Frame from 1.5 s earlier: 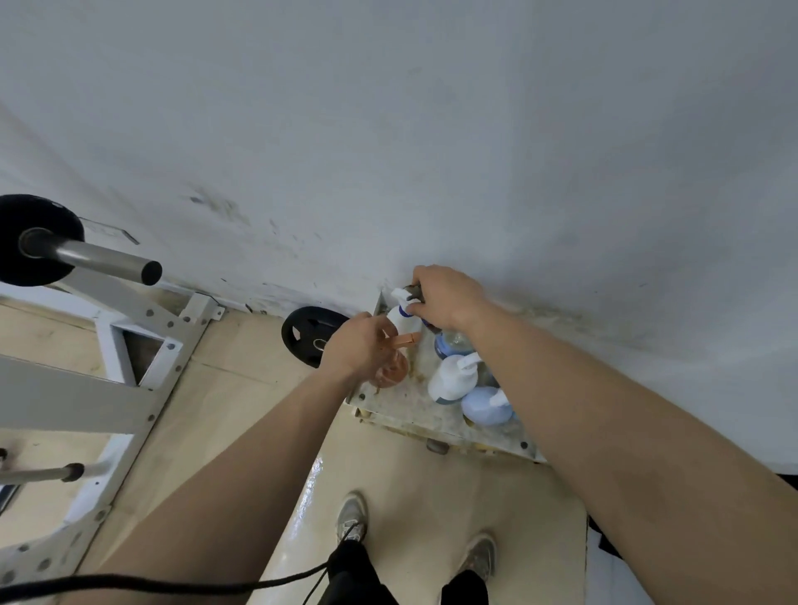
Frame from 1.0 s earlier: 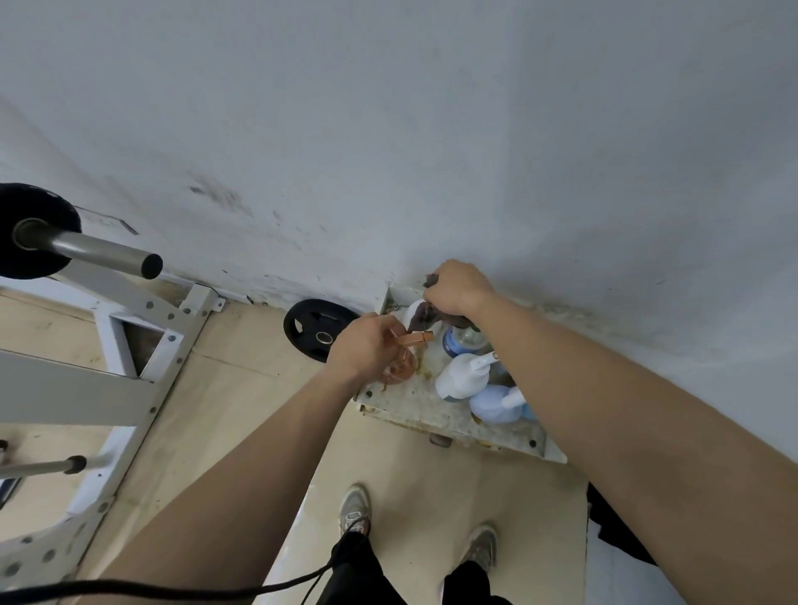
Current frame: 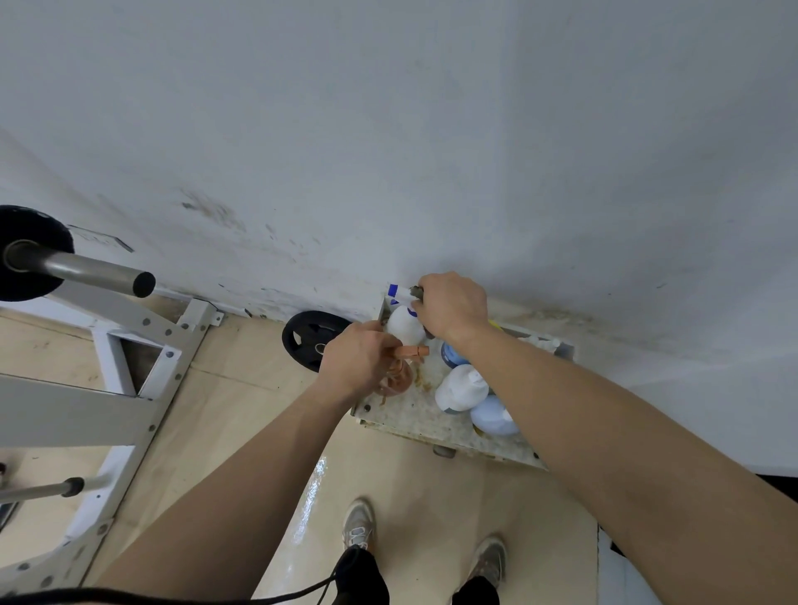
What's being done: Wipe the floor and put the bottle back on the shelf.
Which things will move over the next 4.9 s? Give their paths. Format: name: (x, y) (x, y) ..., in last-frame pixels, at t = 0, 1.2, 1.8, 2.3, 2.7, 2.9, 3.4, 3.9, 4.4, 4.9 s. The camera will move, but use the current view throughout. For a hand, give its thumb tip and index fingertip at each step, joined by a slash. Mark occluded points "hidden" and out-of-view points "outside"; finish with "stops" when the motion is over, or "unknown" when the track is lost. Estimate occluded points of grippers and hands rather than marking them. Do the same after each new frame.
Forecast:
gray-brown cleaning rag: (418, 293) (422, 296) (437, 303) (433, 361) (420, 384) (421, 374) (418, 369) (477, 301) (487, 329) (481, 313)
clear spray bottle with yellow-green trigger: (453, 354) (453, 354) (453, 354) (453, 354) (453, 354) (453, 354) (453, 354) (453, 354) (475, 343) (465, 339)
left hand: (391, 350)/(400, 348) (397, 350)/(400, 345) (393, 352)/(390, 352) (405, 342)/(389, 344) (405, 350)/(395, 345) (393, 361)/(389, 357) (390, 357)/(386, 354) (400, 317)/(378, 302) (416, 308)/(422, 293) (396, 298)/(411, 291)
right hand: (419, 297)/(427, 295) (414, 304)/(422, 297) (432, 305)/(431, 290) (426, 339)/(422, 338) (418, 355)/(418, 355) (409, 358)/(404, 349) (398, 354)/(406, 348) (467, 295)/(470, 295) (501, 327)/(464, 320) (487, 315)/(477, 316)

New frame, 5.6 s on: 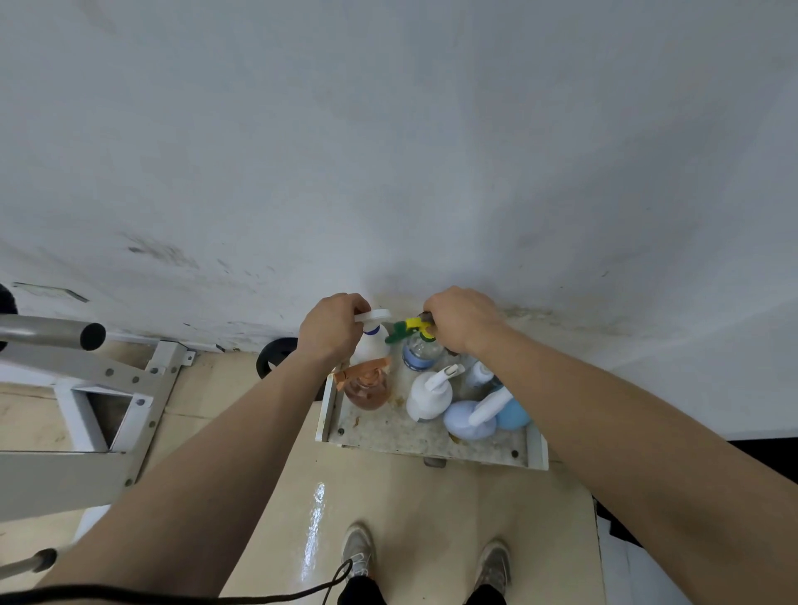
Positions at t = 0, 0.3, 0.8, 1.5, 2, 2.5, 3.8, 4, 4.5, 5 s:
gray-brown cleaning rag: (426, 318) (430, 319) (417, 321) (418, 320) (458, 372) (445, 385) (437, 358) (435, 359) (433, 360) (441, 360)
orange spray bottle: (367, 384) (367, 384) (367, 384) (368, 386) (394, 381) (379, 385) (367, 390) stops
white spray bottle with white trigger: (430, 394) (430, 394) (430, 394) (430, 394) (431, 400) (424, 406) (421, 387) (419, 389) (414, 391) (416, 396)
left hand: (351, 316)/(365, 310) (352, 317)/(366, 310) (355, 317)/(365, 308) (378, 358)/(359, 351) (398, 373)/(396, 360) (384, 392)/(382, 385) (348, 367)/(348, 376) (346, 372)/(339, 394) (343, 374)/(336, 392) (345, 373)/(341, 356)
right hand: (439, 324)/(437, 323) (439, 317)/(435, 321) (423, 315)/(417, 318) (423, 322)/(415, 311) (458, 382)/(432, 370) (438, 365)/(442, 366) (433, 355)/(425, 350) (429, 356)/(423, 354) (428, 358)/(421, 355) (440, 360)/(427, 352)

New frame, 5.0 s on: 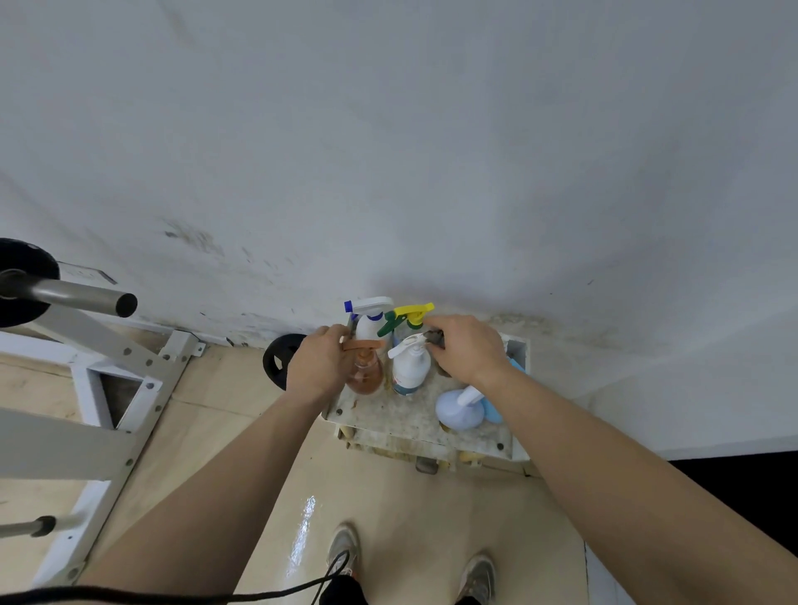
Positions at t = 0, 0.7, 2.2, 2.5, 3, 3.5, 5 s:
gray-brown cleaning rag: (435, 339) (556, 364) (464, 324) (458, 324) (456, 324) (478, 417) (466, 365)
lavender spray bottle: (460, 408) (464, 408) (413, 413) (415, 410) (417, 409) (429, 423) (450, 386)
blue spray bottle with pink trigger: (497, 402) (497, 402) (449, 354) (449, 346) stops
left hand: (349, 346)/(347, 332) (487, 356)/(479, 343) (415, 399)/(401, 394) (420, 391)/(405, 391) (430, 393)/(410, 386) (444, 388)/(431, 387) (454, 393)/(452, 375)
right hand: (434, 339)/(423, 332) (554, 354)/(546, 354) (464, 330)/(469, 328) (463, 323)/(461, 324) (456, 328)/(455, 322) (468, 413)/(458, 407) (460, 371)/(453, 361)

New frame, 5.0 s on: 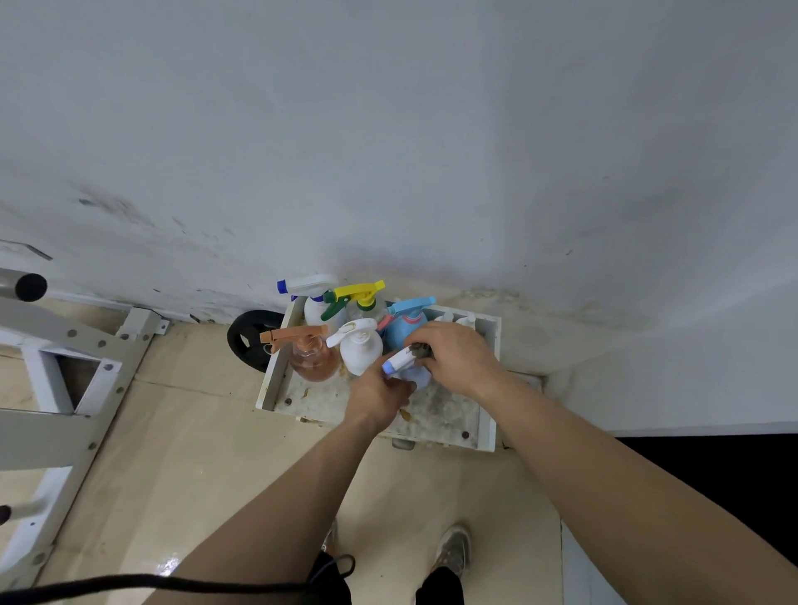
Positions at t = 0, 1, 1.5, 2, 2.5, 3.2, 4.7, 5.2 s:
gray-brown cleaning rag: (421, 352) (427, 357) (445, 362) (448, 371) (448, 371) (429, 364) (497, 377) (505, 331)
lavender spray bottle: (413, 371) (405, 367) (425, 383) (425, 386) (420, 384) (404, 375) (416, 378) (416, 378)
left hand: (409, 384)/(407, 362) (414, 375)/(405, 366) (428, 393)/(423, 376) (427, 398)/(425, 373) (426, 398)/(418, 381) (354, 387)/(352, 380) (388, 392)/(390, 398) (460, 320)/(463, 309)
right hand: (413, 359)/(407, 348) (421, 371)/(412, 348) (436, 372)/(422, 358) (441, 378)/(428, 357) (438, 377)/(430, 356) (415, 365)/(409, 349) (479, 375)/(488, 372) (508, 333)/(490, 308)

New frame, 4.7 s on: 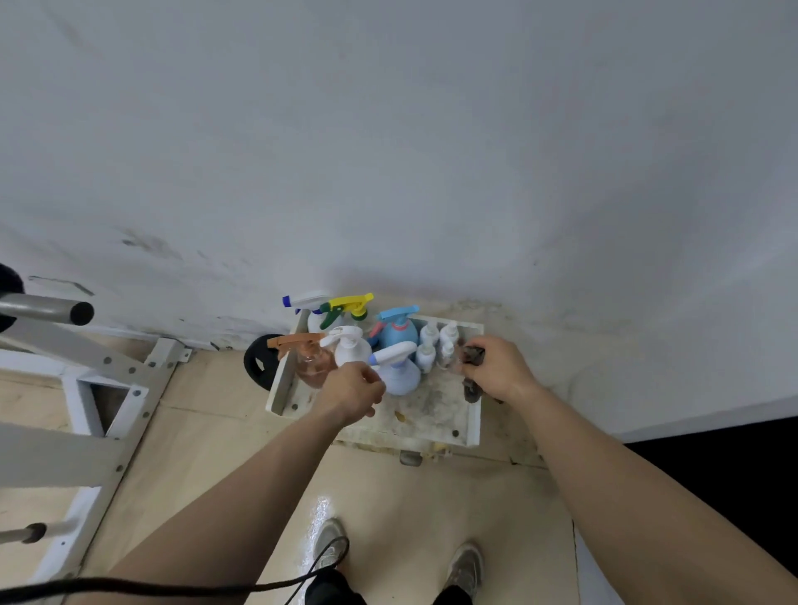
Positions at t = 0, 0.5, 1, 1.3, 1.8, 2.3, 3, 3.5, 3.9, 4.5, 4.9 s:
gray-brown cleaning rag: (473, 371) (483, 334) (462, 326) (483, 329) (482, 332) (493, 359) (488, 353) (489, 350) (481, 357) stops
small white bottle: (449, 333) (449, 333) (455, 333) (470, 336) stops
small white bottle: (446, 352) (446, 352) (446, 352) (446, 352) (446, 352) (446, 352) (468, 370) (470, 357) stops
left hand: (378, 385)/(380, 391) (442, 324)/(445, 315) (432, 326)/(439, 324) (441, 318)/(448, 321) (444, 318)/(448, 317) (426, 334)/(429, 335) (474, 344)/(467, 347) (449, 339)/(450, 332) (442, 335)/(445, 336) (449, 336)/(448, 335) (450, 338)/(438, 323)
right hand: (457, 370)/(465, 366) (485, 335)/(470, 314) (464, 329)/(458, 332) (484, 326)/(481, 333) (485, 330)/(477, 319) (493, 354)/(492, 350) (468, 354)/(480, 358) (479, 345)/(481, 353) (477, 350)/(474, 354) (476, 348)/(475, 345) (472, 354)/(489, 336)

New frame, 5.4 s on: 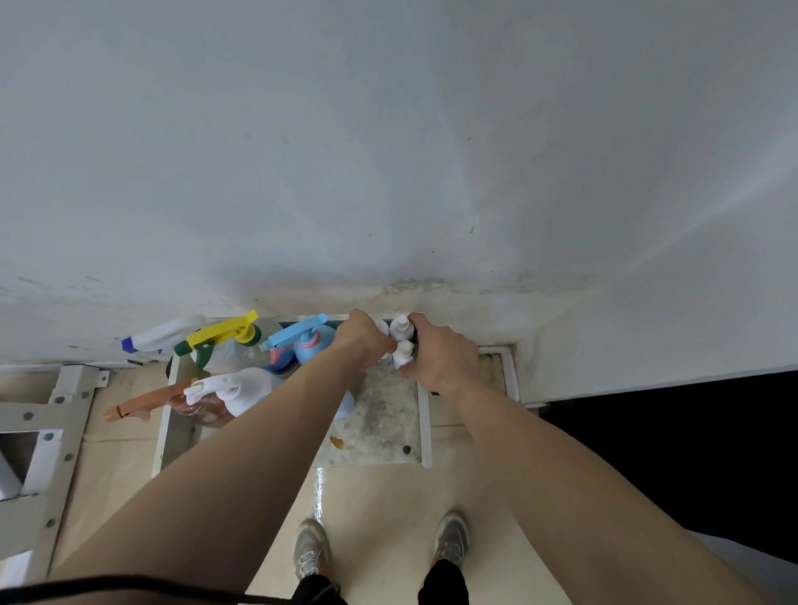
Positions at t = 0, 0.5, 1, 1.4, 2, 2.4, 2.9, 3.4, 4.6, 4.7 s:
gray-brown cleaning rag: (415, 343) (439, 373) (471, 405) (438, 450) (425, 539) (443, 496) (402, 593) (370, 500) (409, 549) (400, 548)
left hand: (390, 346)/(373, 334) (390, 349)/(373, 343) (416, 394)/(410, 363) (397, 458)/(404, 446) (339, 481)/(329, 448) (326, 477)/(336, 485) (357, 545)/(367, 538) (293, 463)/(305, 453) (371, 492)/(384, 456) (363, 488)/(384, 465)
right hand: (405, 353)/(410, 321) (415, 384)/(442, 332) (439, 362)/(463, 324) (473, 443)/(452, 378) (484, 481)/(476, 451) (523, 470)/(527, 420) (412, 498)/(416, 508) (482, 449)/(479, 460) (393, 514)/(381, 512) (415, 473)/(419, 477)

